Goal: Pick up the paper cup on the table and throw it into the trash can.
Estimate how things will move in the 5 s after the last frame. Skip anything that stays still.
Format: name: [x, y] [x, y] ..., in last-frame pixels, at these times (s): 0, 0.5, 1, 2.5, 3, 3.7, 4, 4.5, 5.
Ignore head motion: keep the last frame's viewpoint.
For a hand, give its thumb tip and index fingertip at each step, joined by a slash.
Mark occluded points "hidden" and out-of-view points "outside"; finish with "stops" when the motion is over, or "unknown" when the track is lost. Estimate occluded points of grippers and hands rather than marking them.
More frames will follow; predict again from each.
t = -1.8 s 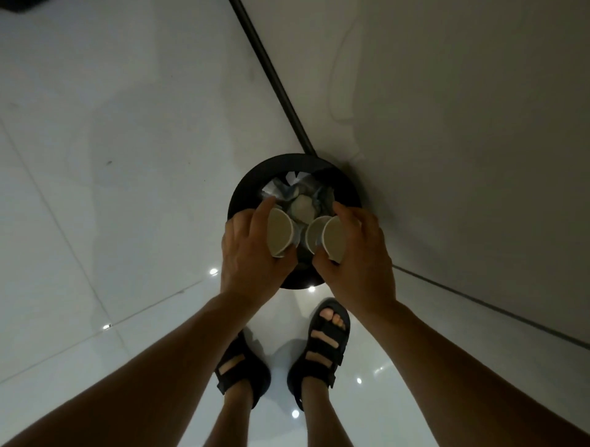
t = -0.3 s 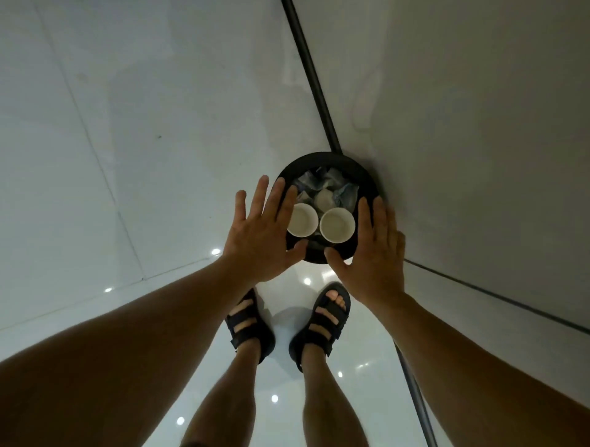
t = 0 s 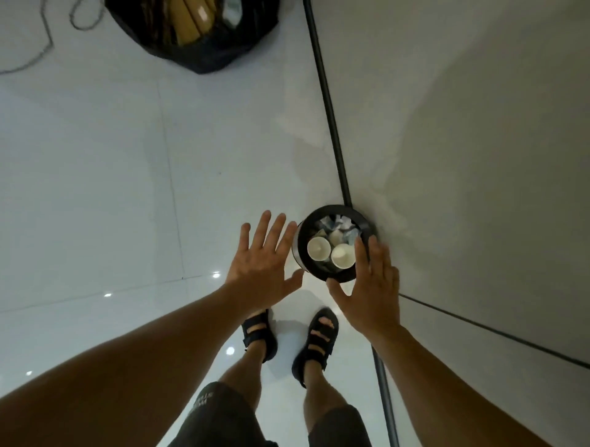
left hand: [304, 269]/[291, 221] outside unknown
right hand: [328, 277]/[359, 238] outside/[246, 408] unknown

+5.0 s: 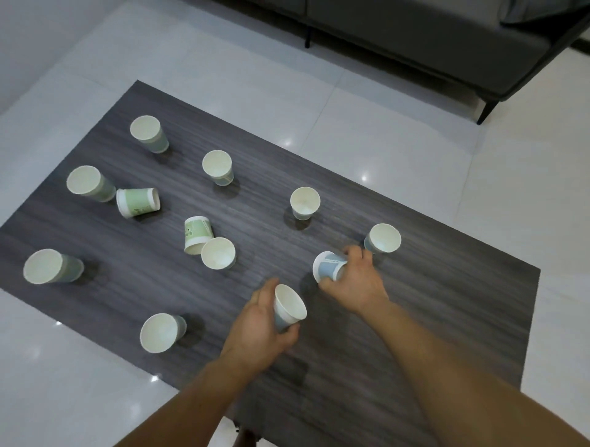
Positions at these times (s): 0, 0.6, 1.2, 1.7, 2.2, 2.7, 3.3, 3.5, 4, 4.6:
blue and white paper cup: [288, 307] outside hidden hidden hidden hidden hidden hidden outside outside
blue and white paper cup: [330, 267] outside hidden hidden hidden hidden hidden hidden outside outside
left hand: [299, 324]/[278, 276] outside/[388, 394] unknown
right hand: [321, 280]/[341, 256] outside/[554, 439] unknown

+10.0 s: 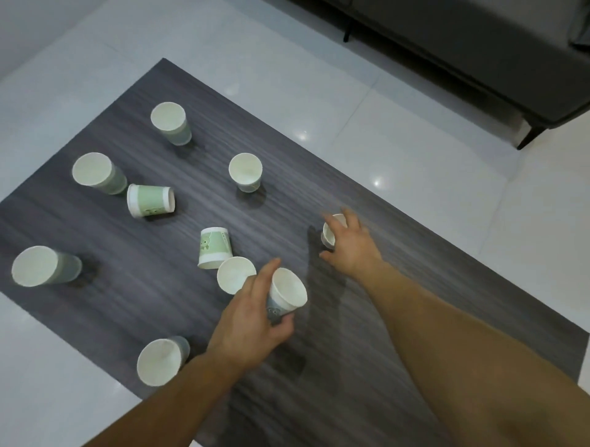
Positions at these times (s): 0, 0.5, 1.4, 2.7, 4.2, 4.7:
blue and white paper cup: [286, 293] [262, 335] hidden hidden outside outside
blue and white paper cup: [333, 230] [356, 361] hidden hidden outside outside
left hand: [293, 316]/[281, 261] [269, 373]/[253, 288] unknown
right hand: [323, 252]/[326, 213] [346, 382]/[364, 336] unknown

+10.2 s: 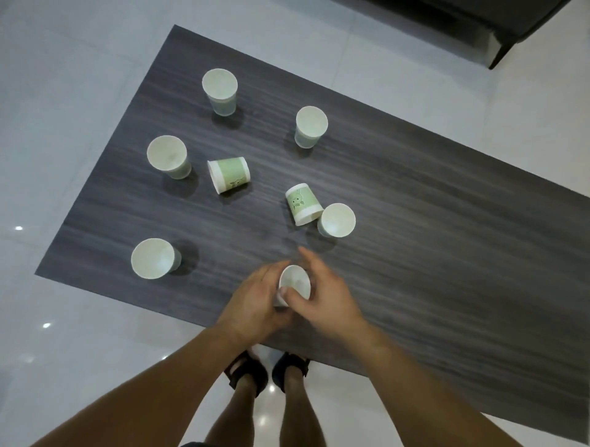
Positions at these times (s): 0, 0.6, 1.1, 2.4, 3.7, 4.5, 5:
white paper cup: [293, 285] [295, 257] [435, 272] hidden hidden outside outside
blue and white paper cup: [336, 221] [342, 243] [519, 319] hidden hidden outside outside
left hand: [298, 309]/[292, 263] [308, 275]/[292, 226] [459, 332]/[469, 223] unknown
right hand: [282, 289]/[299, 245] [336, 255]/[348, 218] [509, 349]/[555, 282] unknown

